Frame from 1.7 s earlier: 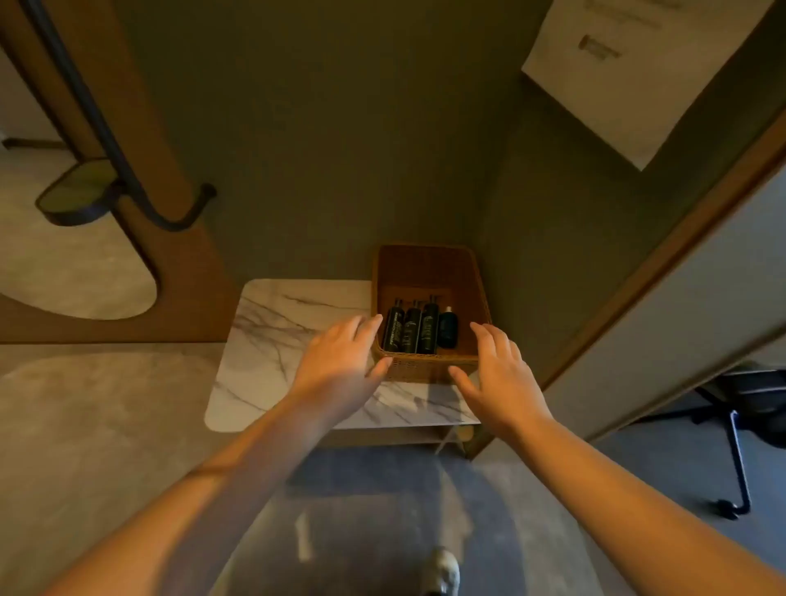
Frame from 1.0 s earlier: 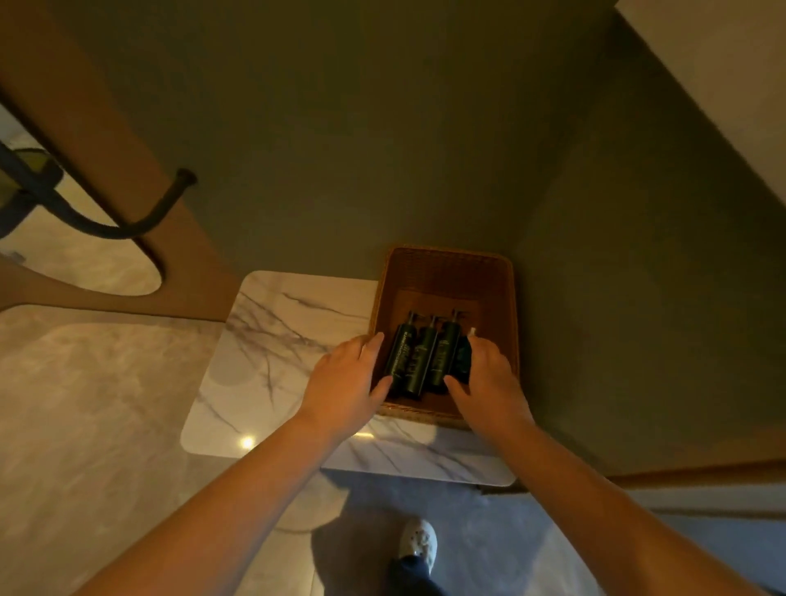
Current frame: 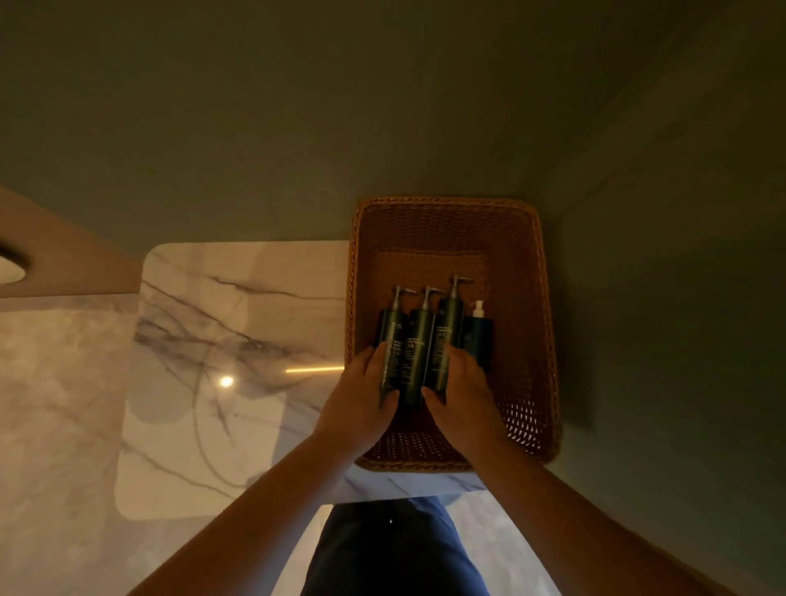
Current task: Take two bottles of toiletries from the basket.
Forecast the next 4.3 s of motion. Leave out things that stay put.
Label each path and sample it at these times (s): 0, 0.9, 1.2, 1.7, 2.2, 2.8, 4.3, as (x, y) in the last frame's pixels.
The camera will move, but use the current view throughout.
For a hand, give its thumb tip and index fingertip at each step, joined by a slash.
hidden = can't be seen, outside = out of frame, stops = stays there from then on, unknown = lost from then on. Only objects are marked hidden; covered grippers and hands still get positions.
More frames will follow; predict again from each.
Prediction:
green body cleanser pump bottle: (392, 344) (392, 344) (392, 344) (392, 344) (388, 339) (391, 346) (358, 454)
green conditioner pump bottle: (418, 350) (418, 350) (418, 350) (418, 350) (416, 343) (420, 357) (458, 526)
left hand: (397, 383)/(386, 335) (407, 364)/(389, 329) (409, 364)/(388, 326) (403, 356)/(385, 321) (399, 362)/(384, 324) (407, 366)/(381, 325) outside/(261, 443)
right hand: (421, 384)/(443, 340) (411, 353)/(419, 322) (413, 346)/(426, 316) (407, 349)/(425, 311) (403, 344)/(430, 316) (408, 361)/(414, 333) (416, 588)/(447, 425)

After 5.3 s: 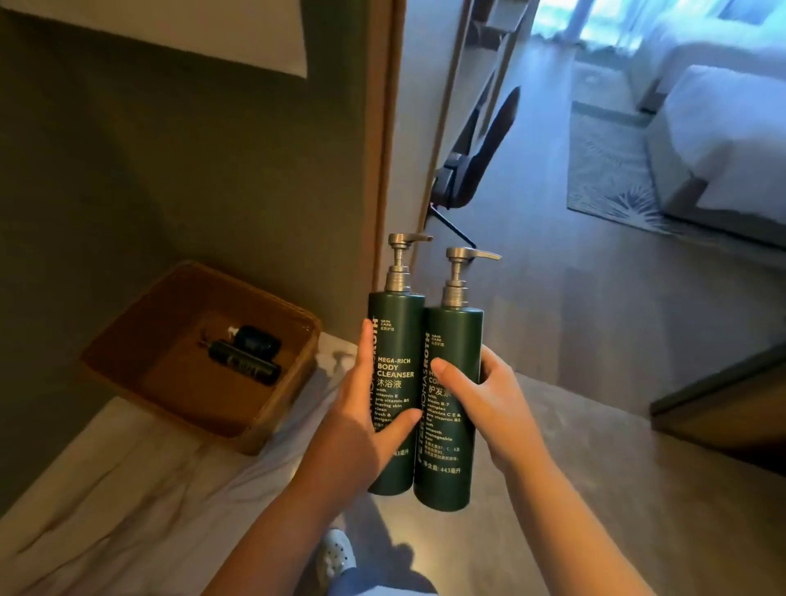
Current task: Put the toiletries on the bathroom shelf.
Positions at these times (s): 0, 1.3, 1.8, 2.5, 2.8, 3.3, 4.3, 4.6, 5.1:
green body cleanser pump bottle: (394, 375) outside outside hidden hidden hidden hidden hidden hidden
green conditioner pump bottle: (448, 391) outside outside hidden hidden hidden hidden hidden hidden
left hand: (419, 411)/(370, 322) outside outside unknown
right hand: (431, 363)/(438, 341) outside unknown

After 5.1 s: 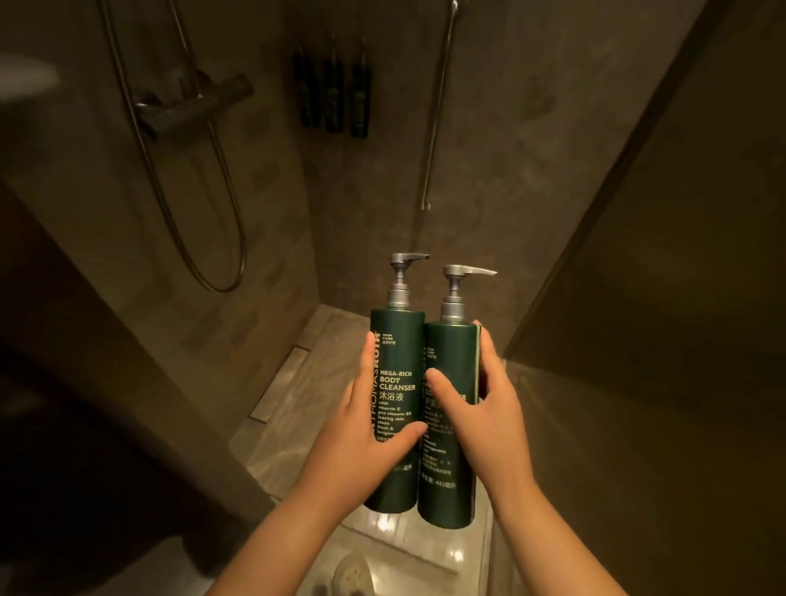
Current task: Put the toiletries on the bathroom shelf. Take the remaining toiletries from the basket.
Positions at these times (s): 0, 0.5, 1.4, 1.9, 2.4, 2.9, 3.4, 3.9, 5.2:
green body cleanser pump bottle: (395, 393) (293, 229) (152, 37) outside outside outside outside outside outside
green conditioner pump bottle: (448, 408) (339, 244) (180, 36) outside outside outside outside outside outside
left hand: (426, 423)/(366, 333) (330, 278)/(263, 213) (169, 111)/(48, 41) outside outside outside outside outside (4, 110)/outside
right hand: (430, 373)/(471, 319) (327, 241)/(355, 196) (139, 64)/outside outside outside outside outside outside (5, 108)/outside

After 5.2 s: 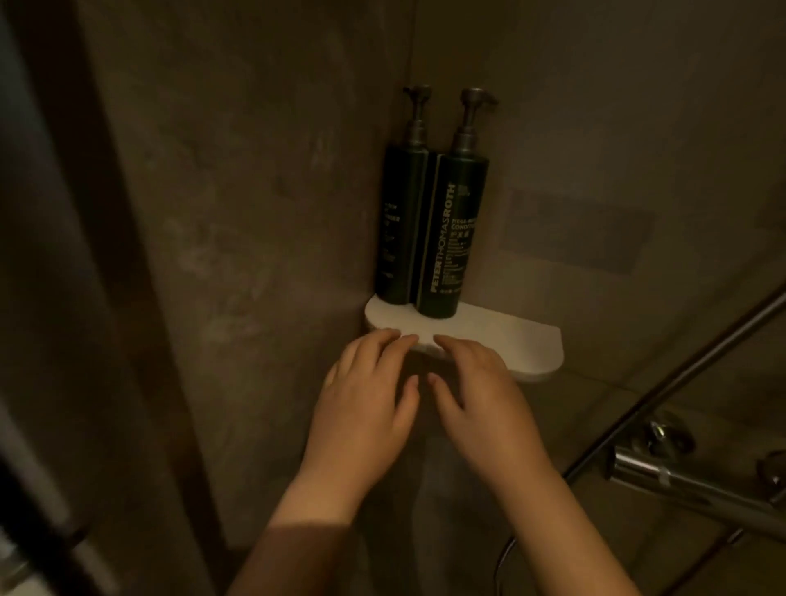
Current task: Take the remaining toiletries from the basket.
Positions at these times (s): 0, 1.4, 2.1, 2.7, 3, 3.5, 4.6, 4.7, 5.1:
right hand: (426, 373)/(431, 326) outside outside outside outside outside outside outside outside

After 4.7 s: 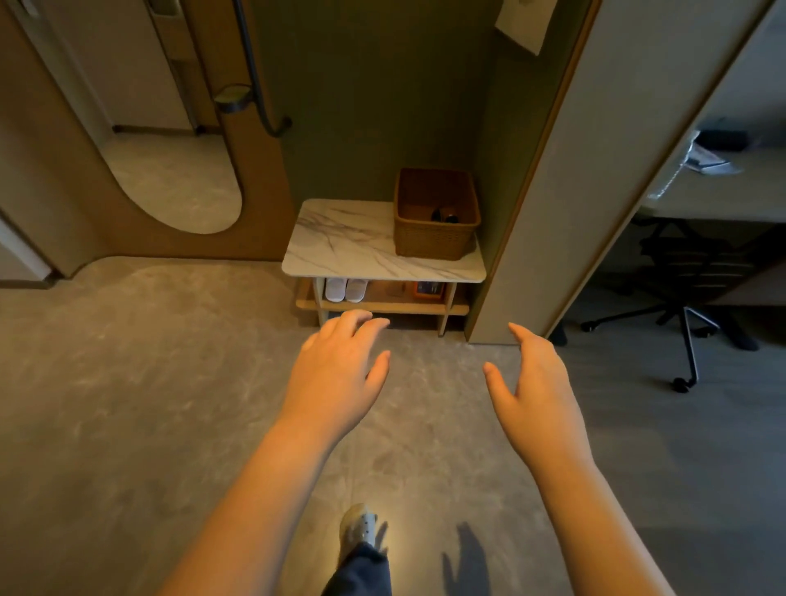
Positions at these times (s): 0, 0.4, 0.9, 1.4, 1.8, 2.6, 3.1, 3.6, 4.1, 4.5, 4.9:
left hand: (385, 349)/(384, 319) (374, 235)/(374, 215) (398, 200)/(399, 188) (430, 155)/(427, 148) (415, 149)/(413, 141) (422, 175)/(417, 167) (432, 211)/(426, 204) (440, 222)/(432, 216) (440, 228)/(427, 218) (430, 226)/(418, 218) (431, 225)/(422, 219)
right hand: (484, 360)/(508, 314) (432, 244)/(451, 215) (443, 216)/(456, 199) (465, 163)/(475, 151) (447, 156)/(456, 145) (442, 185)/(450, 176) (443, 210)/(448, 204) (446, 221)/(450, 216) (444, 223)/(447, 218) (434, 226)/(442, 224) (434, 225)/(440, 223)

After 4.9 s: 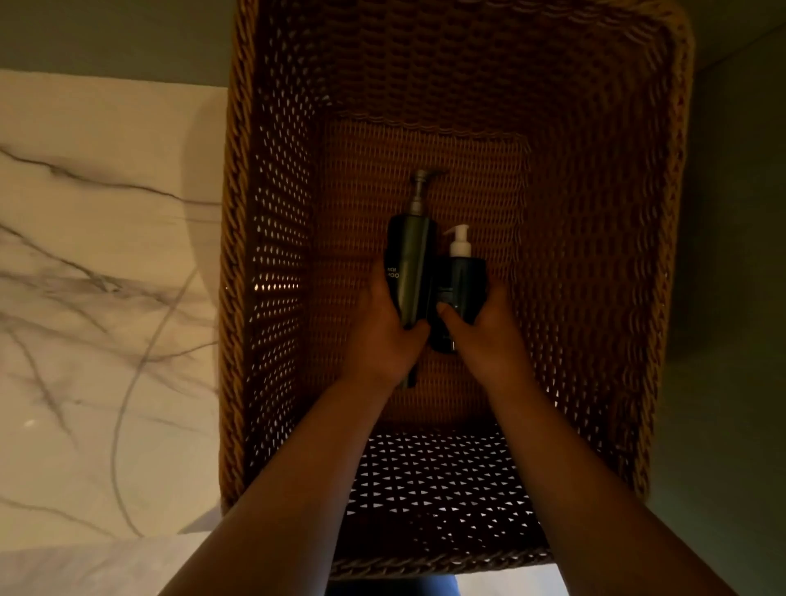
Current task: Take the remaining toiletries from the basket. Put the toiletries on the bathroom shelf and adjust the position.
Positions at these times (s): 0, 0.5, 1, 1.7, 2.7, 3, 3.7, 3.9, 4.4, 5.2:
green shampoo pump bottle: (410, 286) (382, 311) hidden hidden hidden hidden hidden hidden hidden hidden
small blue bottle with white pump: (458, 296) (493, 298) hidden hidden hidden hidden hidden hidden hidden hidden
left hand: (431, 316)/(396, 256) (422, 369)/(343, 237) unknown
right hand: (439, 303)/(467, 269) (461, 309)/(516, 248) unknown

